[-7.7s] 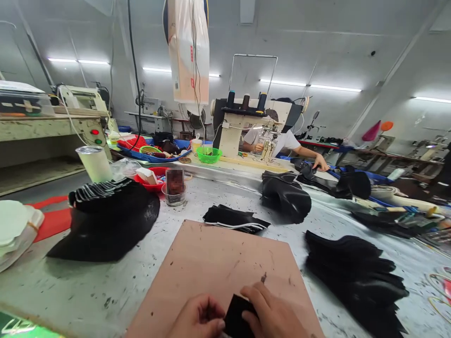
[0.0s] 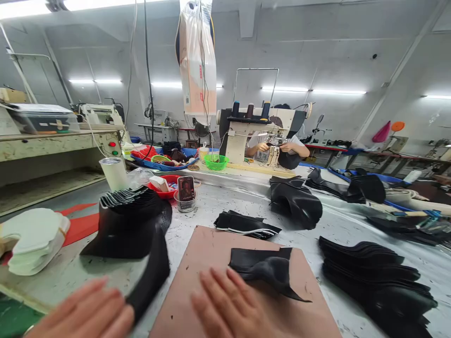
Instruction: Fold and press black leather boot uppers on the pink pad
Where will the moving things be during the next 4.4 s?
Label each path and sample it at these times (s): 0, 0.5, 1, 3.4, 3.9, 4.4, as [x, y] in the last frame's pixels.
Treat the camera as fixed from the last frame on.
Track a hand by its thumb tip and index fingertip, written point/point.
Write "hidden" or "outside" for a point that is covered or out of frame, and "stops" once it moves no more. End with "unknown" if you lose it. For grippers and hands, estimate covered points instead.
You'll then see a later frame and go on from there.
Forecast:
narrow black leather boot piece: [262, 266] [262, 266] [262, 266] [262, 266] [259, 286] [259, 289]
large white-edged black leather panel: hidden [239, 329] outside hidden hidden outside

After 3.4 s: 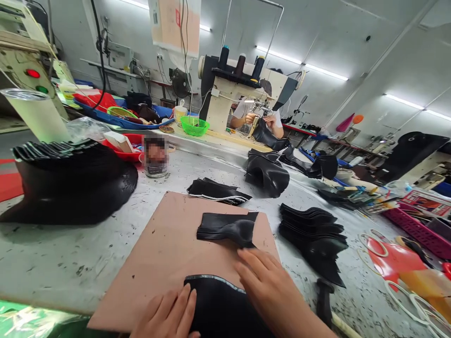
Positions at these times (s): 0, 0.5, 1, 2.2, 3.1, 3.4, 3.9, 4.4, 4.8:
narrow black leather boot piece: [228, 228] [223, 247] [222, 249] [222, 260] [223, 251] [222, 250] stops
large white-edged black leather panel: hidden hidden [219, 310] [232, 319] [241, 325] [240, 326] [248, 330] [250, 328] [251, 327]
right hand: [241, 275]/[233, 270] [215, 264]/[206, 262] [216, 273]/[205, 270] [238, 259]/[244, 263] [253, 277]/[240, 267] [253, 268]/[239, 259] [254, 272]/[246, 261] [265, 279]/[269, 274] [266, 273]/[267, 272]

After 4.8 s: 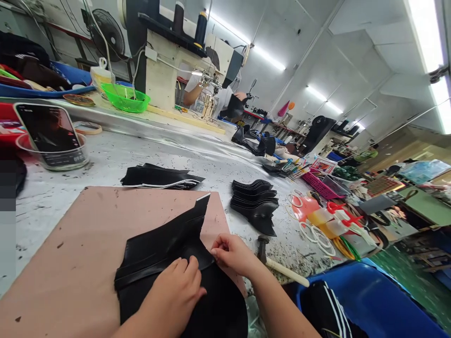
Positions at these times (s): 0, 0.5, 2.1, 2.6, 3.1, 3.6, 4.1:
narrow black leather boot piece: [163, 249] [161, 245] [202, 155] [216, 140] stops
large white-edged black leather panel: [208, 305] [194, 313] [217, 203] [234, 159] stops
narrow black leather boot piece: hidden hidden hidden [158, 183] [154, 259] [196, 265] [188, 250]
left hand: [198, 284]/[195, 277] [203, 267]/[213, 266] unknown
right hand: [213, 255]/[214, 254] [226, 274]/[215, 271] [213, 146]/[207, 144] [157, 188]/[153, 177] [172, 246]/[160, 250] [145, 274]/[139, 286] [158, 277]/[141, 285]

